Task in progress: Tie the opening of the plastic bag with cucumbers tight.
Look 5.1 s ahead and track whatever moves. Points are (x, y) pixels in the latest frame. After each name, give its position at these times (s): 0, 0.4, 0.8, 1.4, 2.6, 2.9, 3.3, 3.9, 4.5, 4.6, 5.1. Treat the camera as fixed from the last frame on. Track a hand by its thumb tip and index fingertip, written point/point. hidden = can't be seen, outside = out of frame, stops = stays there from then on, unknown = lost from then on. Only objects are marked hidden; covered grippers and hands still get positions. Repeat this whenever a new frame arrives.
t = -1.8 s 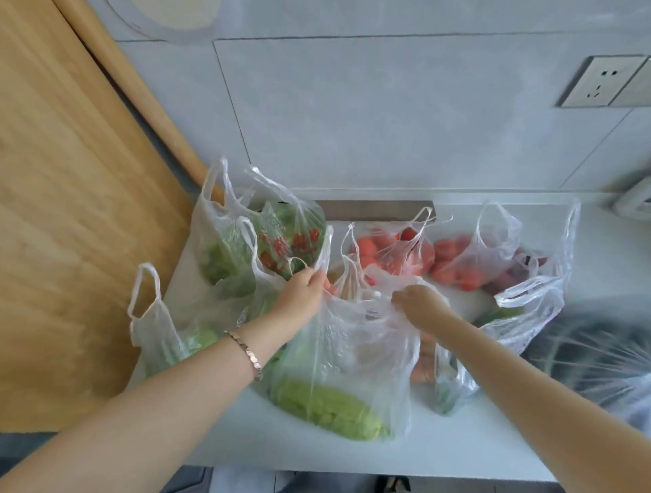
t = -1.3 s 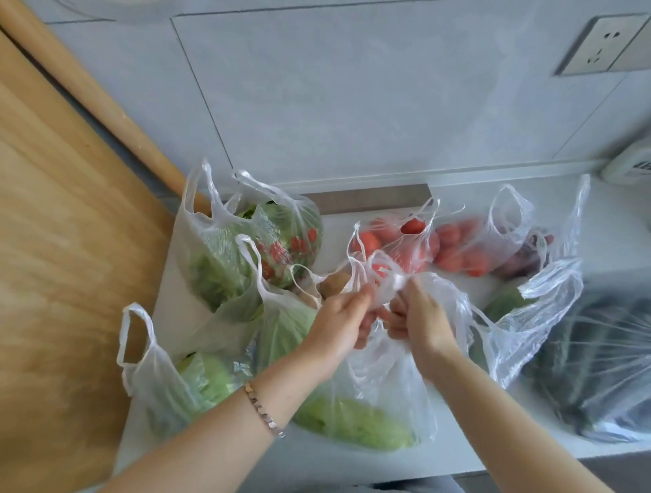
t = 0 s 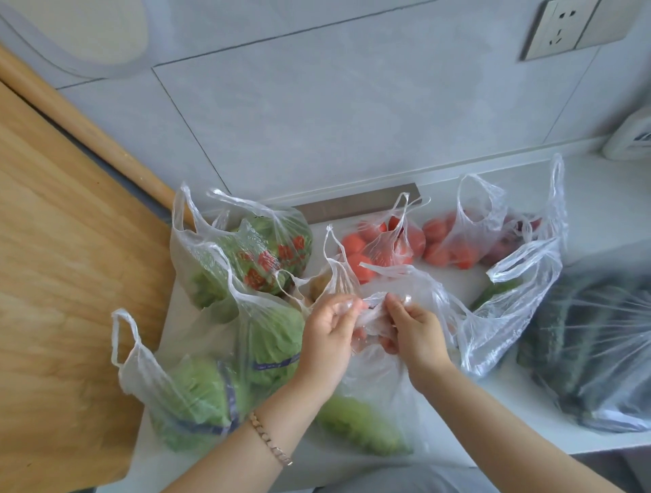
clear bag of pale green cucumbers: (368, 407) (370, 409) (367, 409) (352, 401) (365, 421) (360, 424) (366, 421) (369, 425) (375, 417) (376, 419) (378, 422)
left hand: (358, 300)/(366, 306) (362, 310)/(371, 310) (362, 303)/(369, 323) (293, 325)/(292, 332) (351, 331)/(342, 301) (337, 337)/(320, 301) (325, 340)/(323, 314) (362, 322)/(380, 324) (365, 353)/(365, 351) (369, 359)/(368, 369) (361, 358)/(366, 375)
right hand: (387, 294)/(383, 324) (372, 344)/(364, 353) (366, 355)/(360, 336) (441, 346)/(435, 360) (378, 400)/(367, 379) (363, 416)/(349, 402) (369, 349)/(361, 393) (347, 379)/(353, 389) (367, 352)/(360, 366) (367, 351)/(360, 362) (362, 350)/(373, 345)

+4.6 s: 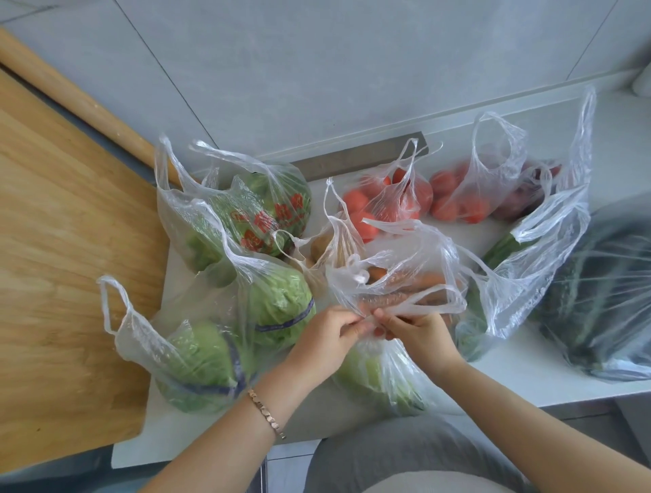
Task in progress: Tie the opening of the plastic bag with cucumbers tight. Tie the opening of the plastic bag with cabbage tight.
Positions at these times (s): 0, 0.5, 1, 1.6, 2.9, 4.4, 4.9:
clear bag of pale green cucumbers: (380, 374) (383, 377) (382, 384) (385, 373) (361, 366) stops
clear bag of cabbages: (236, 338) (236, 338) (236, 338) (236, 338) (236, 338) (171, 344) (169, 353)
left hand: (375, 318)/(375, 328) (366, 318)/(373, 334) (367, 320)/(372, 345) (363, 316)/(366, 323) (218, 281)/(199, 247) (207, 273)/(209, 279) (201, 280)/(206, 288)
right hand: (373, 311)/(366, 322) (368, 309)/(379, 304) (374, 337)/(362, 332) (373, 329)/(377, 322) (270, 269)/(266, 239) (196, 280)/(187, 284) (209, 264)/(195, 272)

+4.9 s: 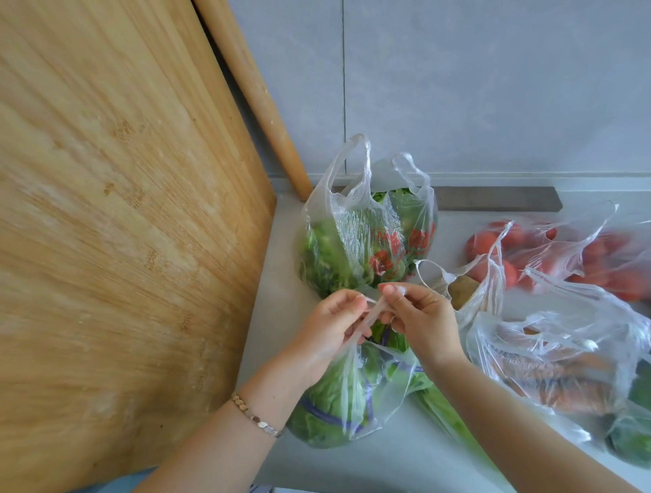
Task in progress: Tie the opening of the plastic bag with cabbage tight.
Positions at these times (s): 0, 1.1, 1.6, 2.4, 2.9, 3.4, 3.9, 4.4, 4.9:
clear bag of cabbages: (358, 384) (350, 370) (362, 375) (360, 373) (359, 376) (354, 374) (361, 377) stops
left hand: (367, 301)/(373, 311) (331, 311)/(321, 324) (328, 305)/(325, 313) (346, 300)/(354, 297) (378, 314)/(367, 306) (364, 327)/(372, 323) (376, 324)/(369, 330) (375, 327)/(374, 333) (369, 326)/(370, 329)
right hand: (382, 286)/(375, 293) (389, 339)/(398, 356) (413, 353)/(415, 373) (380, 313)/(364, 296) (367, 326)/(366, 334) (365, 318)/(360, 321) (360, 318)/(380, 295) (370, 329)/(352, 319) (368, 332)/(362, 327)

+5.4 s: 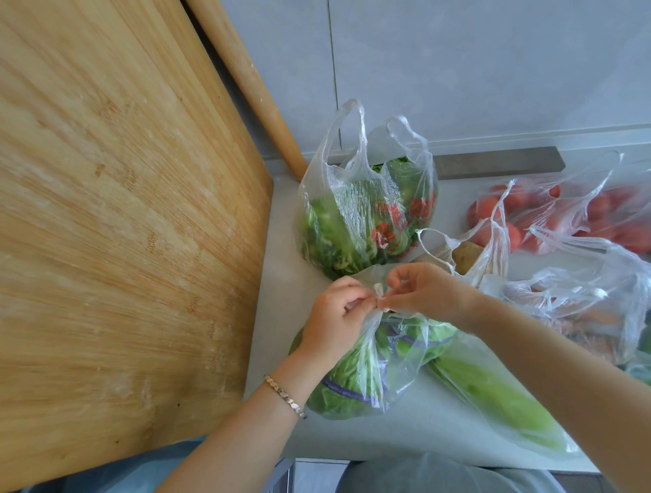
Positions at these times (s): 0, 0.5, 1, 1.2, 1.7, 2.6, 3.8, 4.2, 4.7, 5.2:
clear bag of cabbages: (374, 348) (373, 348) (372, 346) (372, 346) (373, 348) (379, 334) stops
red-printed bag of leafy greens: (368, 215) (368, 215) (368, 215) (368, 215) (368, 215) (368, 215) (386, 214) (380, 222) (375, 221) (383, 220)
left hand: (375, 295)/(380, 294) (378, 294)/(383, 298) (374, 295)/(382, 301) (374, 296)/(382, 302) (376, 298)/(382, 307) (375, 167)/(339, 155) (364, 142)/(376, 126) (379, 163)/(372, 153) (391, 164)/(376, 176) (374, 162)/(379, 163)
right hand: (377, 305)/(392, 297) (379, 306)/(370, 303) (383, 309)/(382, 307) (384, 302)/(388, 309) (383, 309)/(384, 310) (407, 160)/(425, 121) (396, 130)/(385, 122) (378, 162)/(364, 158) (384, 169)/(385, 169) (393, 153)/(388, 152)

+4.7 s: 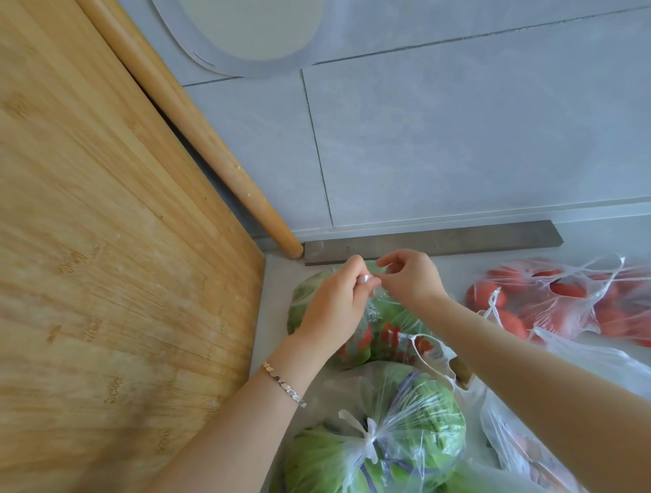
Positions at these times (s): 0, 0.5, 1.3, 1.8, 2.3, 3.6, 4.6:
left hand: (377, 277)/(362, 289) (360, 265)/(365, 269) (344, 295)/(335, 268) (321, 267)/(323, 269) (320, 270)/(323, 276) (378, 261)/(368, 259) (361, 290)/(365, 296)
right hand: (372, 271)/(373, 269) (379, 259)/(373, 260) (377, 296)/(366, 273) (413, 239)/(393, 247) (426, 270)/(426, 277) (361, 280)/(370, 302) (367, 304)/(360, 299)

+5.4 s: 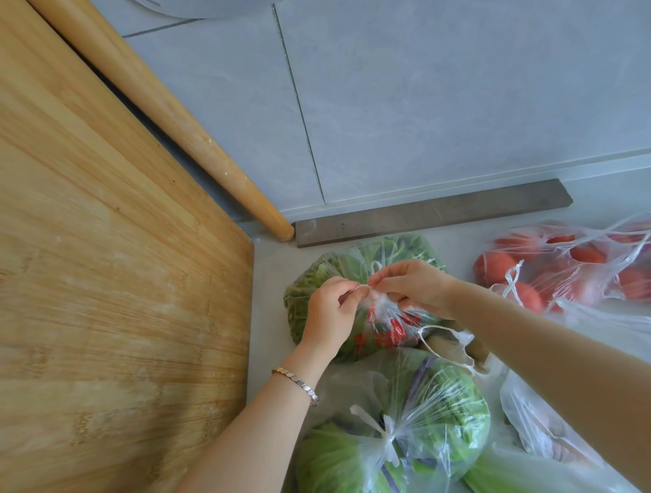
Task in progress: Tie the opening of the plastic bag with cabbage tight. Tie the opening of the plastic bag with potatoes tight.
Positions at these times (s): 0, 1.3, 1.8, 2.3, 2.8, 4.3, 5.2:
clear bag of potatoes: (463, 349) (501, 351) (546, 368) (559, 368) (510, 370) (505, 371) (492, 357)
left hand: (363, 285)/(364, 286) (472, 336)/(450, 301) (483, 314)/(493, 346) (521, 341)/(538, 328) (511, 345)/(492, 321) (505, 340)/(494, 345) (438, 330)/(431, 344)
right hand: (376, 292)/(368, 291) (512, 291)/(523, 275) (577, 313)/(608, 346) (587, 345)/(587, 356) (507, 337)/(498, 344) (506, 347)/(504, 345) (539, 348)/(543, 365)

